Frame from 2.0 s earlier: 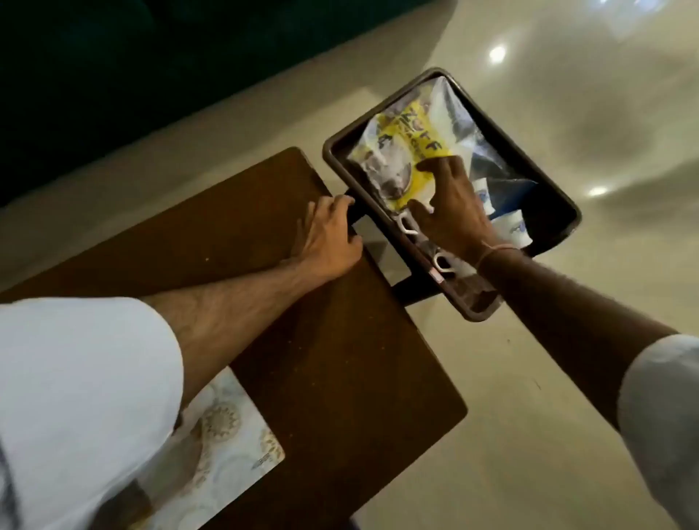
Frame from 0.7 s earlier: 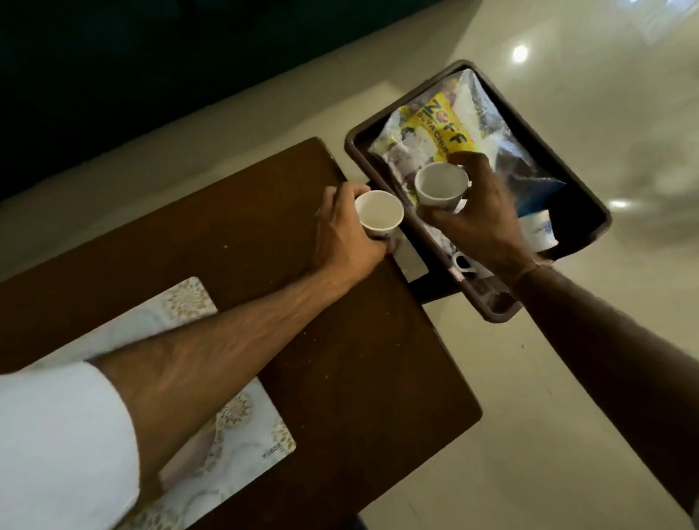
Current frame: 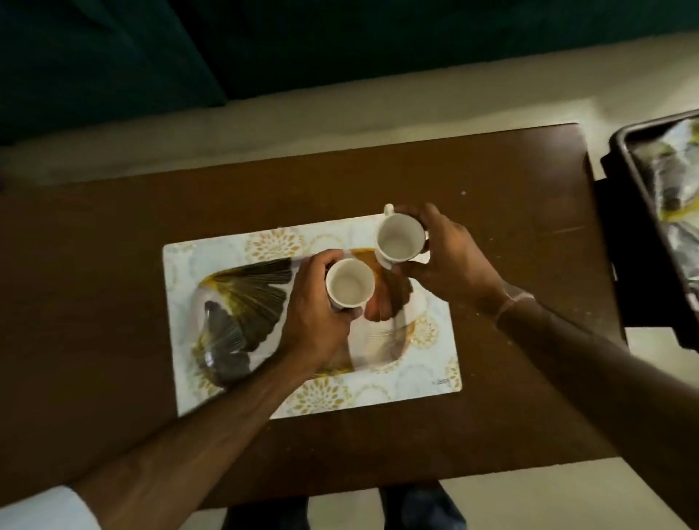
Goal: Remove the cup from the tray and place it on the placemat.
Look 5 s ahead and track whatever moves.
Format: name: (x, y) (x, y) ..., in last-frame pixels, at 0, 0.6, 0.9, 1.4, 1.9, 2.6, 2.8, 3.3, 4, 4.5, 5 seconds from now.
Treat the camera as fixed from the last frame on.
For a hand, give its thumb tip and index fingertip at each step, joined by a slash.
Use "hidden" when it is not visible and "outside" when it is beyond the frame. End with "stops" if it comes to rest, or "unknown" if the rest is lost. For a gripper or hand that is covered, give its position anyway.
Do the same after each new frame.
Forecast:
white cup with blue flowers: (349, 284) (288, 333) (285, 338) stops
white cup with blue flowers: (400, 238) (277, 285) (277, 295) stops
white cup with blue flowers: outside outside outside outside outside outside outside (571, 251) (341, 291) (329, 285) (331, 283)
white cup with blue flowers: outside outside outside outside outside outside outside (696, 273) (378, 326) (341, 336) (325, 336)
left hand: (369, 306)/(344, 256) (301, 353)/(274, 307) (300, 359)/(261, 313) (294, 331)/(258, 289) (537, 283)/(531, 248) outside outside (582, 286)/(601, 223) (335, 308)/(367, 293) (289, 294)/(326, 273) (277, 334)/(285, 303)
right hand: (391, 271)/(400, 214) (290, 296)/(261, 264) (300, 299)/(255, 277) (345, 280)/(323, 230) (593, 232)/(604, 199) outside outside (660, 289)/(696, 246) (362, 351)/(382, 298) (321, 354)/(360, 316) (341, 293)/(335, 267)

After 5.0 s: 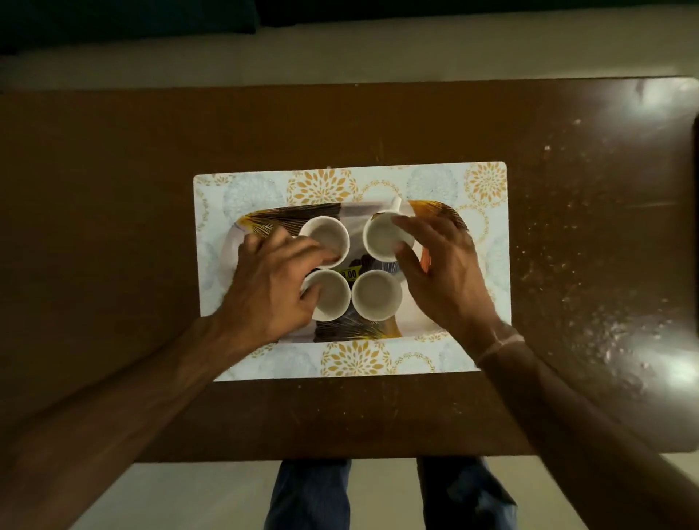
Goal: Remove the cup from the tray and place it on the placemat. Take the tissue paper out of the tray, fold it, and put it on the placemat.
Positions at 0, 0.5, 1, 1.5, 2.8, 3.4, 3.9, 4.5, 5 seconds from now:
white cup with blue flowers: (388, 236) (373, 244) hidden hidden hidden hidden hidden hidden (374, 244)
left hand: (322, 288)/(334, 254) (324, 280)/(331, 255) (451, 237)/(450, 203) outside outside outside outside outside outside
right hand: (402, 248)/(397, 218) (389, 252)/(390, 239) (524, 229)/(515, 210) outside outside unknown

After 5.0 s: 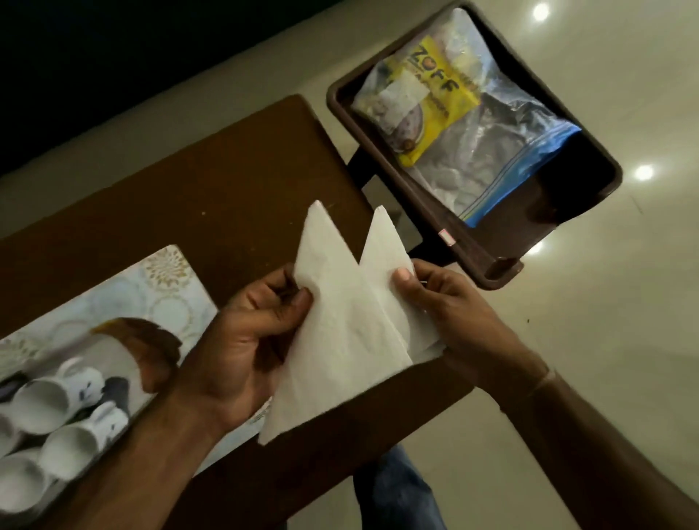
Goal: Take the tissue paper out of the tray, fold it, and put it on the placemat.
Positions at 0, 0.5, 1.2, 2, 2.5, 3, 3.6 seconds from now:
white tissue paper: (355, 322) (257, 380) (193, 417) (182, 414) (172, 426) (181, 400) (181, 400)
left hand: (313, 298)/(333, 269) (223, 368)/(205, 354) (151, 434)/(158, 392) (133, 475)/(108, 472) (98, 493)/(66, 499) (102, 465)/(98, 437) outside
right hand: (403, 271)/(378, 271) (266, 329)/(236, 338) (109, 418)/(140, 381) (153, 398)/(162, 332) (150, 447)/(140, 397) (185, 426)/(152, 402) (85, 395)/(17, 371)

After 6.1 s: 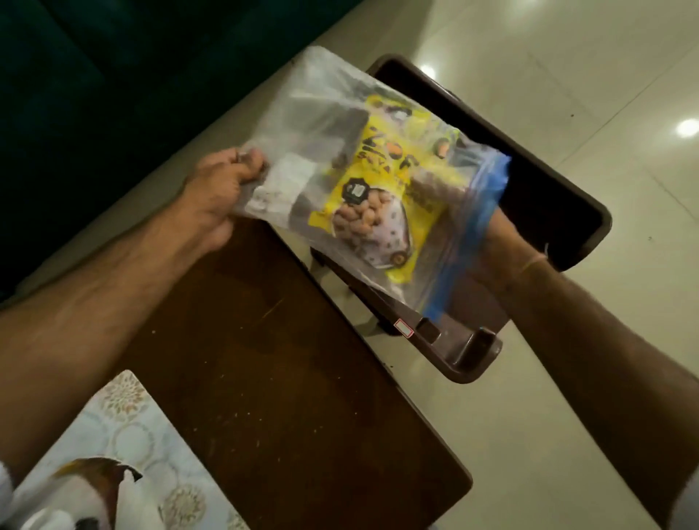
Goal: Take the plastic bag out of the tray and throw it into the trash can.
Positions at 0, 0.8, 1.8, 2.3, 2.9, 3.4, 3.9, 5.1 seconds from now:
clear zip bag with blue seal: (366, 180) (274, 212) hidden hidden hidden hidden hidden outside
yellow Zoff snack packet: (377, 208) (432, 269) (432, 269) hidden hidden hidden hidden hidden
yellow Zoff snack packet: (415, 131) (369, 240) (369, 240) hidden hidden hidden hidden hidden
left hand: (265, 163)/(273, 170) (233, 262)/(248, 267) unknown
right hand: (435, 206)/(416, 196) (313, 142)/(330, 92) unknown

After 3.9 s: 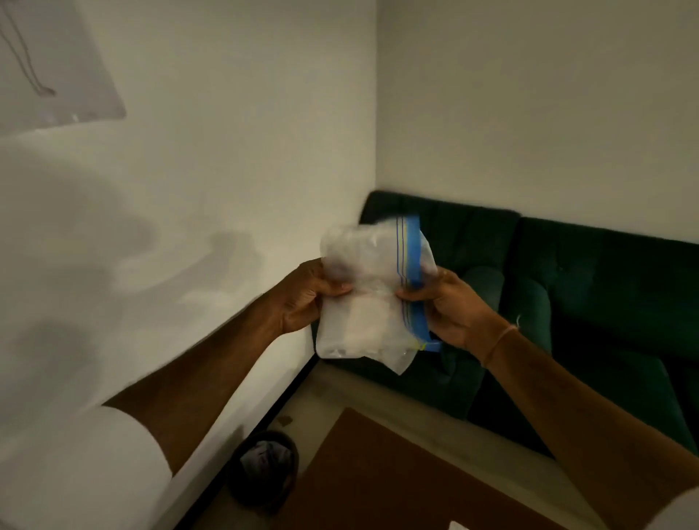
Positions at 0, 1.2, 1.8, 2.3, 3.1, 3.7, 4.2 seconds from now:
clear zip bag with blue seal: (374, 293) (261, 470) (266, 476) (243, 441) hidden hidden hidden
left hand: (351, 294)/(362, 272) (252, 492)/(244, 500) outside (257, 414)/(254, 392) (288, 212)/(278, 178) (456, 113)/(444, 45) (577, 195)/(570, 133)
right hand: (398, 299)/(388, 276) (274, 494)/(273, 488) (268, 492)/(268, 484) (254, 416)/(260, 394) (322, 220)/(328, 181) (536, 111)/(559, 36) (685, 206)/outside

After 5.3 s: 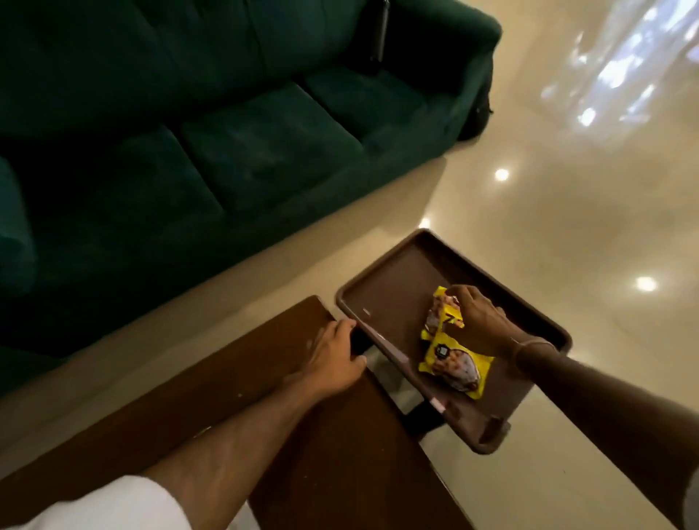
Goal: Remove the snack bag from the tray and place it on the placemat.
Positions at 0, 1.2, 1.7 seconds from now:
yellow Zoff snack packet: (457, 366) (429, 368) (260, 488)
yellow Zoff snack packet: (442, 313) (368, 319) (58, 525)
left hand: (365, 355)/(355, 318) (361, 326)/(355, 316) outside/(41, 527)
right hand: (443, 324)/(448, 292) (438, 352)/(434, 339) (253, 468)/(264, 432)

